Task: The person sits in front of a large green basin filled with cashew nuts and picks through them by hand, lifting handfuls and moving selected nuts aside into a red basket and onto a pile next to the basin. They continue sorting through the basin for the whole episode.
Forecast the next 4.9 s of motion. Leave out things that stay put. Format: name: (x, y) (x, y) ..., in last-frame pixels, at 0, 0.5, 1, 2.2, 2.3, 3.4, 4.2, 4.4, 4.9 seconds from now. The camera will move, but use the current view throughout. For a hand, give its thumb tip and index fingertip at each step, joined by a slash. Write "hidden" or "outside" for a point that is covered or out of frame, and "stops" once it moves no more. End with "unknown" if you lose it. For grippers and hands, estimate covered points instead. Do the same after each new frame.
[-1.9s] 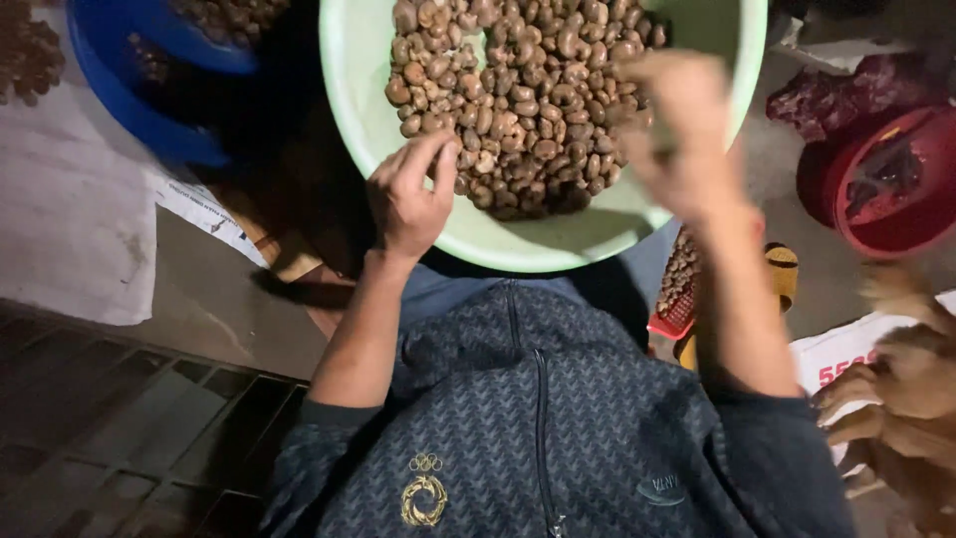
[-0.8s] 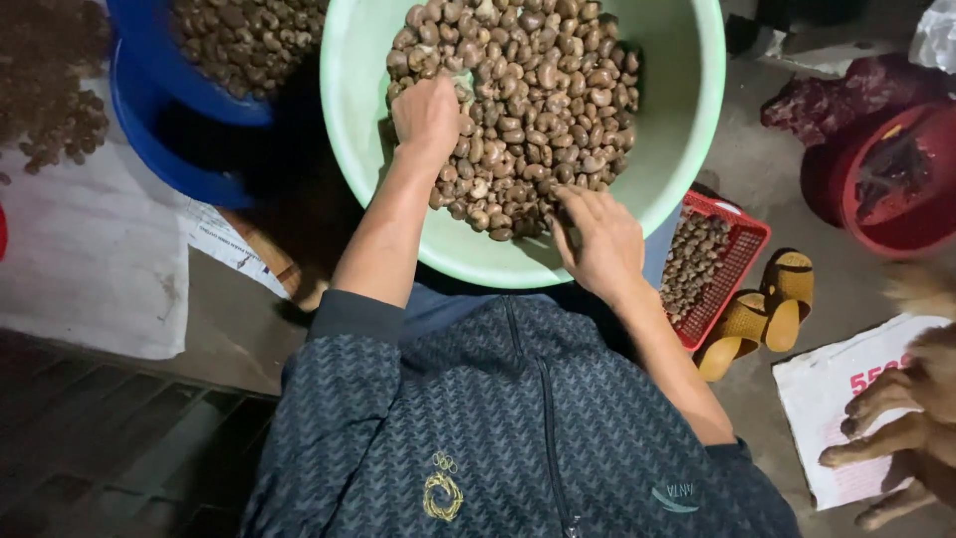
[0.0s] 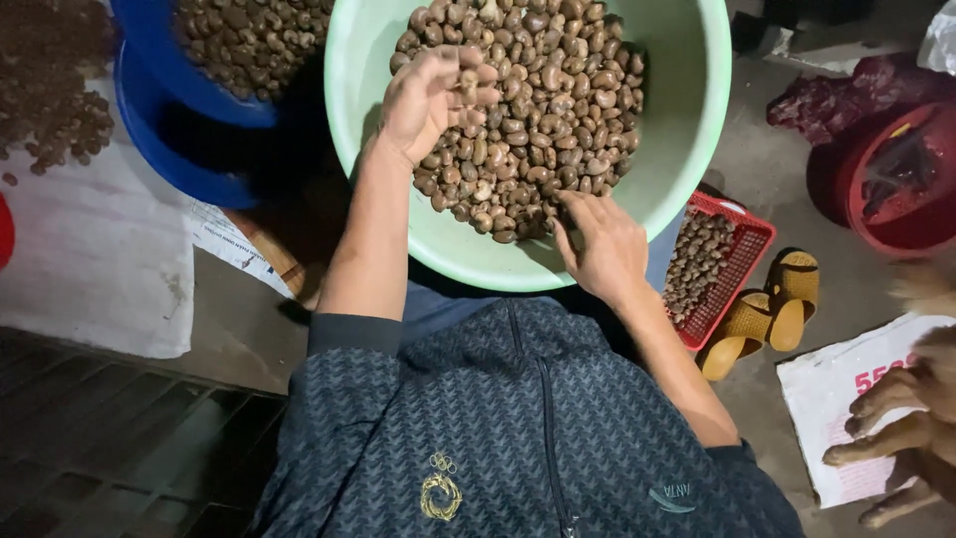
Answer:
handful of cashew nuts: (468, 93) (453, 98) (440, 104) hidden hidden (378, 152) (381, 155) (382, 149) hidden
left hand: (454, 61)/(475, 59) (471, 97)/(459, 67) (455, 69)/(453, 74) (435, 125)/(437, 113) (444, 125)/(438, 107) (353, 97)/(386, 105) (368, 110)/(388, 127) (372, 103)/(389, 131) (448, 167)/(447, 167)
right hand: (562, 220)/(567, 191) (561, 220)/(566, 193) (543, 212)/(538, 176) (512, 197)/(503, 160) (506, 191)/(498, 157) (431, 141)/(437, 154) (463, 129)/(449, 120) (527, 94)/(513, 91) (509, 199)/(503, 187)

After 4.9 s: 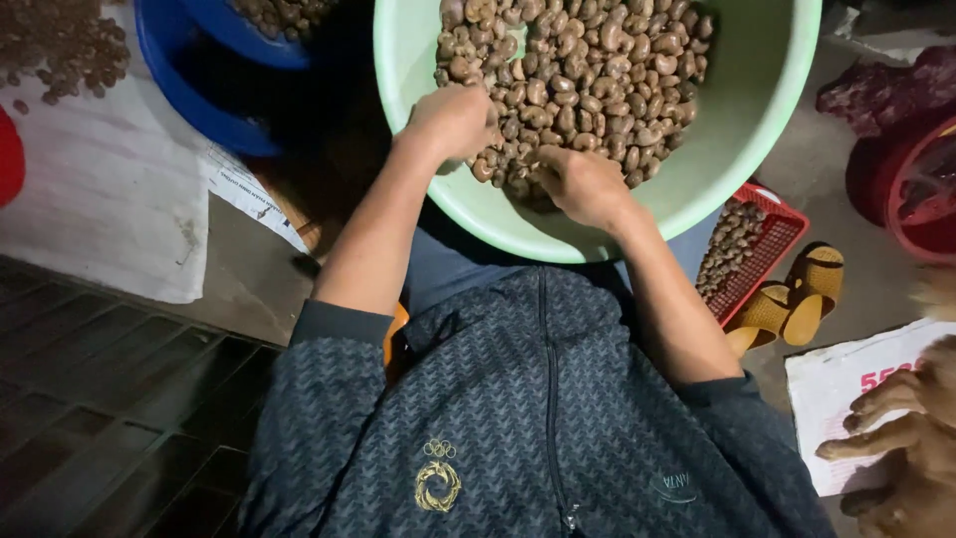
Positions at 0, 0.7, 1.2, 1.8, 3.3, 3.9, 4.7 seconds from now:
handful of cashew nuts: hidden hidden hidden hidden hidden (740, 190) (726, 293)
left hand: (485, 134)/(484, 135) (506, 149)/(509, 155) (508, 141)/(505, 132) (507, 163)/(506, 148) (579, 133)/(578, 131) (536, 133)/(545, 124) (502, 159)/(515, 156)
right hand: (545, 176)/(540, 162) (581, 175)/(585, 173) (577, 172)/(583, 173) (578, 176)/(580, 148) (582, 125)/(539, 147) (801, 160)/(751, 170) (772, 259)/(749, 261)

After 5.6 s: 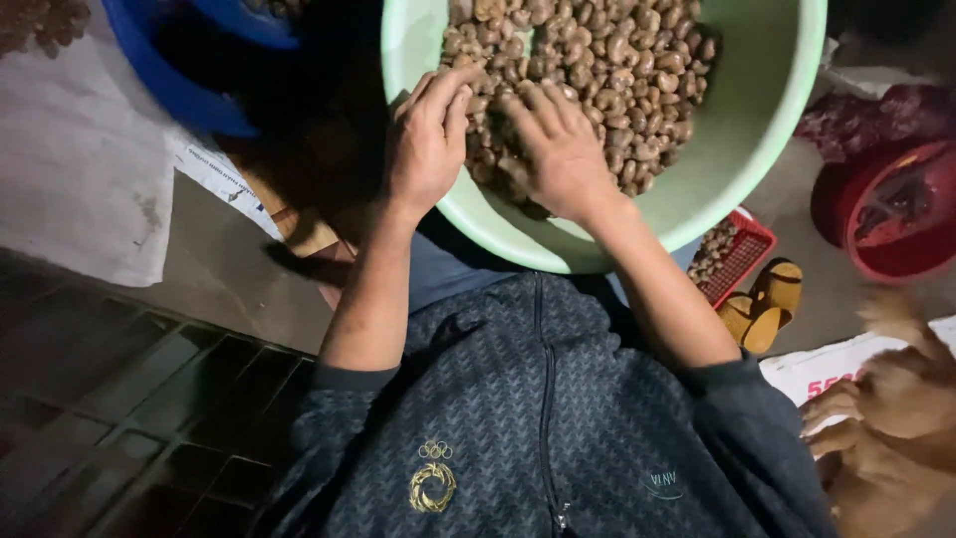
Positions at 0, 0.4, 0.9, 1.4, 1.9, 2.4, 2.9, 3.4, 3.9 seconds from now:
left hand: (465, 97)/(478, 74) (453, 99)/(466, 79) (458, 100)/(466, 84) (476, 106)/(482, 102) (482, 102)/(483, 109) (510, 102)/(497, 98) (508, 53)/(502, 82) (495, 100)/(493, 78) (479, 32)/(496, 63)
right hand: (512, 159)/(514, 97) (516, 182)/(515, 163) (480, 112)/(479, 95) (550, 166)/(540, 142) (555, 182)/(554, 159) (559, 180)/(554, 154) (563, 172)/(559, 149) (569, 153)/(566, 134) (514, 146)/(508, 131)

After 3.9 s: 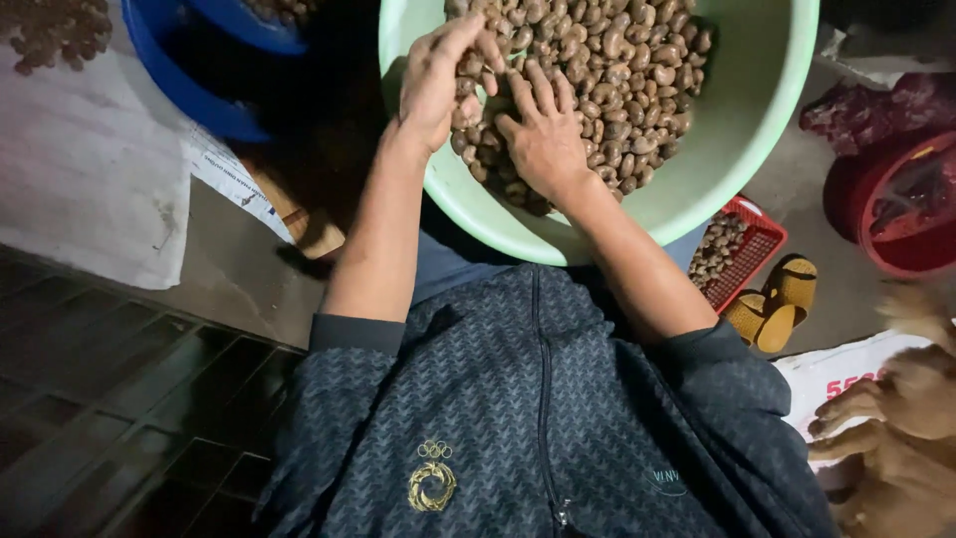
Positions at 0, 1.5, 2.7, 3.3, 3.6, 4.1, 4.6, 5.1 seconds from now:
handful of cashew nuts: (469, 78) hidden (463, 85) (449, 86) (451, 94) (463, 93) stops
left hand: (471, 20)/(490, 52) (476, 104)/(477, 123) (462, 44)/(478, 39) (460, 51)/(473, 37) (464, 55)/(475, 39) (477, 64)/(488, 54) (480, 92)/(478, 101) (489, 92)/(475, 88)
right hand: (513, 138)/(506, 123) (641, 95)/(623, 97) (562, 112)/(555, 113) (493, 121)/(487, 106) (478, 96)/(484, 85) (512, 101)/(518, 87) (695, 71)/(664, 71) (645, 78)/(634, 102)

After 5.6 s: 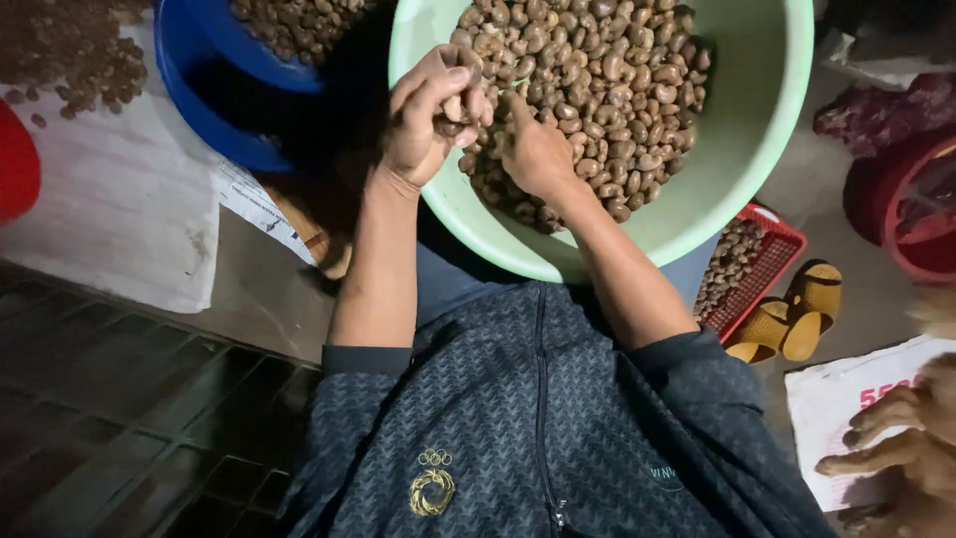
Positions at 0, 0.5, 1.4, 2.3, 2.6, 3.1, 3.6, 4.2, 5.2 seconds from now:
handful of cashew nuts: (454, 114) (451, 113) hidden hidden hidden hidden hidden (452, 110) (415, 127)
small handful of cashew nuts: hidden hidden (674, 103) (683, 144) (686, 144) (690, 149) (681, 147) hidden hidden
left hand: (460, 77)/(474, 61) (452, 72)/(469, 65) (507, 95)/(515, 94) (496, 85)/(494, 71) (488, 103)/(483, 98) (467, 88)/(470, 88) (479, 94)/(469, 80) (459, 73)/(474, 67) (408, 83)/(432, 77)
right hand: (510, 142)/(514, 95) (518, 114)/(511, 100) (713, 73)/(673, 71) (701, 104)/(683, 106) (705, 107)/(688, 107) (711, 110)/(696, 112) (700, 111)/(684, 111) (643, 115)/(633, 119) (500, 122)/(486, 110)

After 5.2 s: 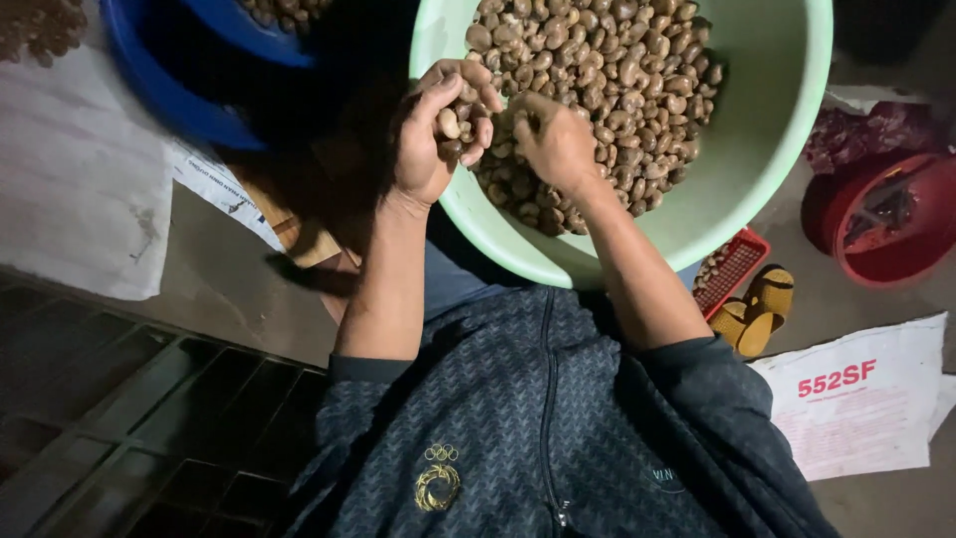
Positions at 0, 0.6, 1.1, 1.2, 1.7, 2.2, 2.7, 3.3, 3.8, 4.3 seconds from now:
handful of cashew nuts: (456, 129) (471, 130) (482, 132) (486, 131) (491, 134) (500, 145) (590, 177) (688, 212) (735, 304) hidden
small handful of cashew nuts: hidden hidden (584, 122) (579, 129) (556, 163) (535, 196) hidden hidden hidden hidden
left hand: (454, 81)/(480, 77) (470, 81)/(495, 86) (485, 82)/(500, 94) (489, 85)/(502, 95) (495, 93)/(509, 98) (493, 91)/(504, 104) (618, 177)/(619, 177) (595, 160)/(601, 160) (592, 175)/(598, 177) (573, 172)/(578, 167)
right hand: (524, 124)/(511, 110) (525, 94)/(534, 90) (594, 87)/(572, 91) (553, 82)/(542, 100) (488, 125)/(492, 85) (538, 165)/(513, 162) (591, 156)/(567, 154) (737, 182)/(697, 176) (771, 302)/(754, 292) (715, 303)/(711, 310)

